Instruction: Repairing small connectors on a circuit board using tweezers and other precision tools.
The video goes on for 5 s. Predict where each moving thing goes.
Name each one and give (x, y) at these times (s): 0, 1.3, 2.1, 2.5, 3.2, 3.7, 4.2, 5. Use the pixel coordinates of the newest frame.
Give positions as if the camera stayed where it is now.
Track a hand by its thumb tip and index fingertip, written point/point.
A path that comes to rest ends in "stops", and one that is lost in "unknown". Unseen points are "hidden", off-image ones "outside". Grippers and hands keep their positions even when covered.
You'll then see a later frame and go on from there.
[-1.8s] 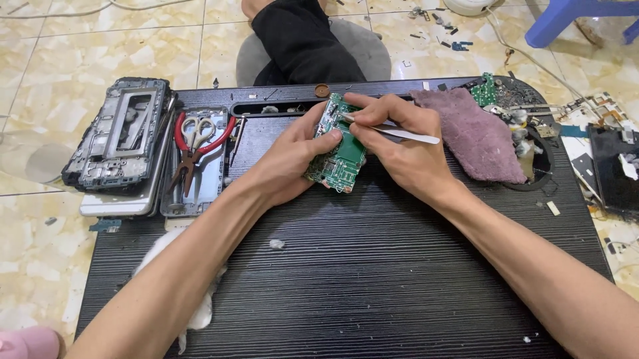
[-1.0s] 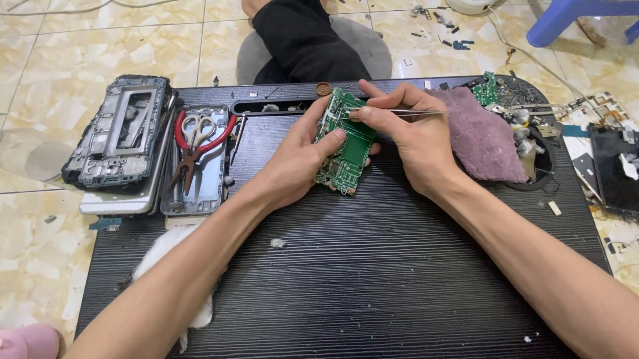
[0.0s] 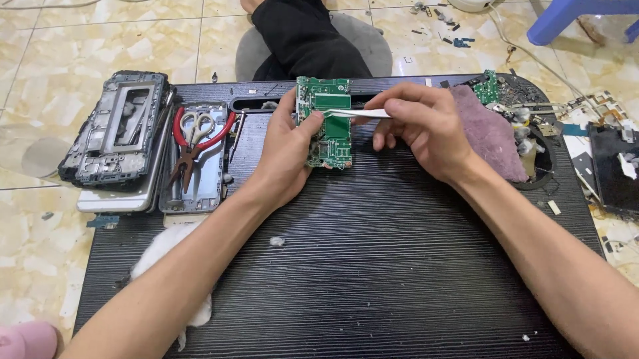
green circuit board: (326, 124) (333, 125) (337, 128) (337, 129) (339, 132) (339, 130) (341, 131) (346, 135)
left hand: (318, 110)/(312, 81) (323, 112)/(317, 80) (331, 119)/(335, 83) (330, 120)/(340, 88) (336, 116)/(347, 90) (335, 121)/(341, 91) (336, 123)/(342, 91) (345, 125)/(345, 94)
right hand: (386, 102)/(369, 101) (364, 116)/(362, 109) (366, 122)/(367, 124) (361, 116)/(364, 131) (366, 114)/(374, 132) (368, 114)/(375, 128) (366, 113)/(375, 122) (371, 109)/(393, 133)

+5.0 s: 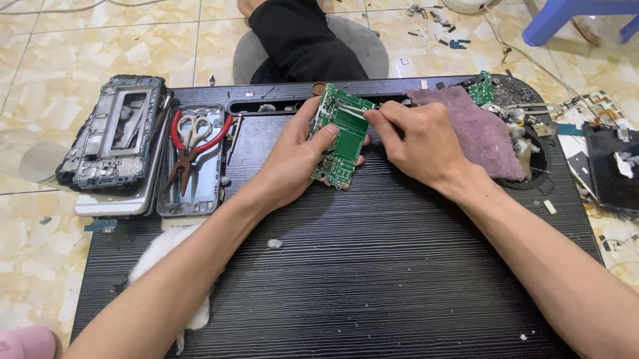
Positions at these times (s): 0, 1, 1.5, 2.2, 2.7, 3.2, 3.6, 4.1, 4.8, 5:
green circuit board: (341, 137) (342, 138) (344, 137) (343, 139) (341, 144) (338, 140) (326, 130) (326, 128) (340, 137) (340, 136)
metal tweezers: (368, 115) (368, 115) (370, 114) (367, 116) (365, 127) (365, 125) (385, 106) (382, 96) (363, 119) (364, 119)
left hand: (341, 127)/(341, 96) (339, 130)/(349, 100) (342, 129)/(352, 97) (341, 134)/(348, 101) (340, 136)/(352, 113) (338, 128)/(347, 103) (321, 123)/(325, 95) (325, 122)/(325, 94) (338, 127)/(342, 89) (338, 127)/(344, 91)
right hand: (367, 111)/(388, 135) (363, 111)/(378, 134) (362, 100)/(382, 135) (357, 108)/(383, 143) (363, 127)/(384, 142) (356, 127)/(381, 146) (379, 101)/(397, 124) (381, 100)/(394, 112) (363, 119)/(372, 133) (365, 119)/(373, 135)

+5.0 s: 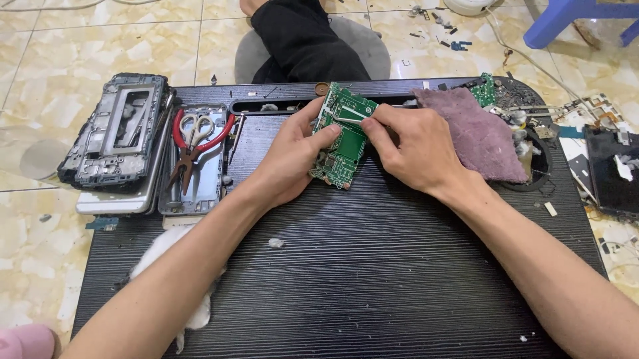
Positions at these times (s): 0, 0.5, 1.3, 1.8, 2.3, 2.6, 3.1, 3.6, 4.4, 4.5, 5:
metal tweezers: (367, 120) (369, 121) (367, 122) (366, 126) (369, 118) (367, 121) (368, 125) (364, 120) (365, 123) (367, 122) (393, 100)
right hand: (368, 119)/(376, 136) (369, 120)/(377, 135) (366, 125)/(378, 139) (366, 129)/(377, 146) (370, 115)/(382, 137) (364, 119)/(380, 139) (364, 127)/(376, 146) (365, 117)/(377, 139) (360, 123)/(377, 144) (363, 123)/(379, 142) (385, 96)/(406, 124)

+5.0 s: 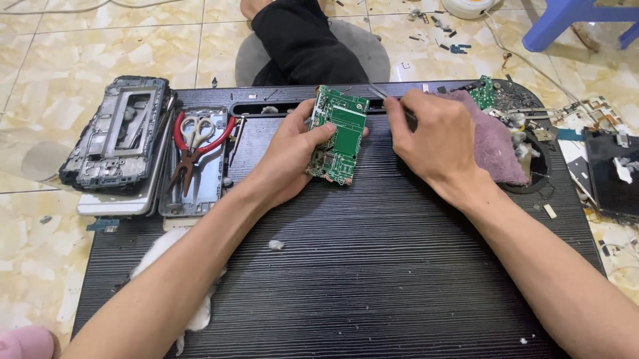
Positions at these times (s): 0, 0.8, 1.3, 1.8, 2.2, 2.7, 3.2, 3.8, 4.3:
metal tweezers: (393, 103) (370, 125) (367, 122) (370, 116) (364, 121) (373, 117) (368, 119) stops
left hand: (337, 128)/(341, 101) (339, 130)/(345, 97) (355, 138)/(341, 101) (339, 136)/(349, 102) (355, 133)/(341, 96) (346, 136)/(354, 104) (342, 134)/(351, 105) stops
right hand: (386, 98)/(407, 126) (365, 125)/(374, 131) (364, 121)/(373, 137) (364, 113)/(367, 137) (358, 120)/(367, 136) (369, 111)/(373, 139) (365, 121)/(374, 141) (364, 114)/(377, 132) (363, 116)/(374, 132)

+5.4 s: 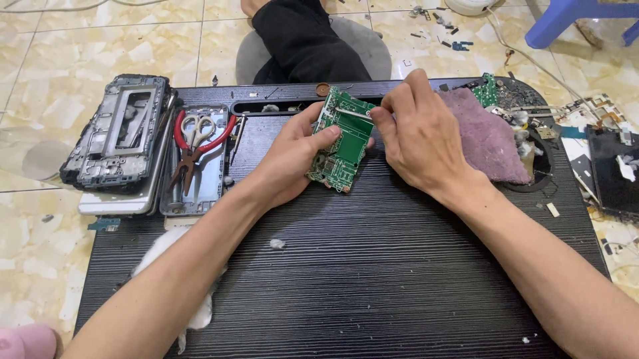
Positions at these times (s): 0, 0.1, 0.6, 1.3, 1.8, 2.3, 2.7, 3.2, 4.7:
metal tweezers: (370, 120) (367, 118) (368, 119) (368, 121) (369, 122) (371, 121) (371, 119) (371, 117) (381, 108)
left hand: (343, 129)/(354, 103) (339, 123)/(349, 100) (341, 125)/(351, 103) (340, 124)/(346, 103) (342, 128)/(345, 106) (343, 128)/(351, 105) (340, 126)/(351, 106) (344, 125)/(349, 104) (355, 138)/(355, 109)
right hand: (375, 107)/(390, 110) (367, 114)/(383, 121) (369, 116)/(381, 122) (366, 121)/(384, 129) (369, 124)/(387, 133) (369, 120)/(383, 135) (367, 116)/(385, 137) (370, 112)/(381, 129) (382, 105)/(381, 110)

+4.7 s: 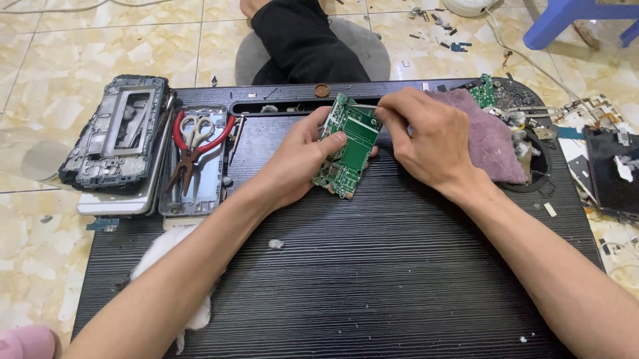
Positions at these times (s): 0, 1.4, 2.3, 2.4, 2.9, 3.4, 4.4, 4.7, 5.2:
green circuit board: (349, 147) (351, 152) (347, 144) (347, 145) (348, 147) (346, 144) (329, 133) (336, 139) (345, 149)
metal tweezers: (380, 109) (380, 118) (373, 125) (372, 124) (377, 113) (381, 110) (397, 109) (388, 100) (378, 111)
left hand: (354, 138)/(354, 110) (353, 139)/(360, 113) (347, 129)/(355, 108) (347, 130)/(355, 107) (346, 130)/(354, 106) (345, 128)/(352, 106) (323, 123)/(319, 94) (332, 131)/(327, 97) (342, 130)/(342, 97)
right hand: (381, 106)/(380, 111) (381, 117)/(383, 125) (375, 128)/(374, 134) (374, 123)/(375, 131) (375, 116)/(377, 118) (378, 110)/(381, 118) (392, 110)/(402, 110) (389, 103)/(389, 98) (372, 111)/(375, 106)

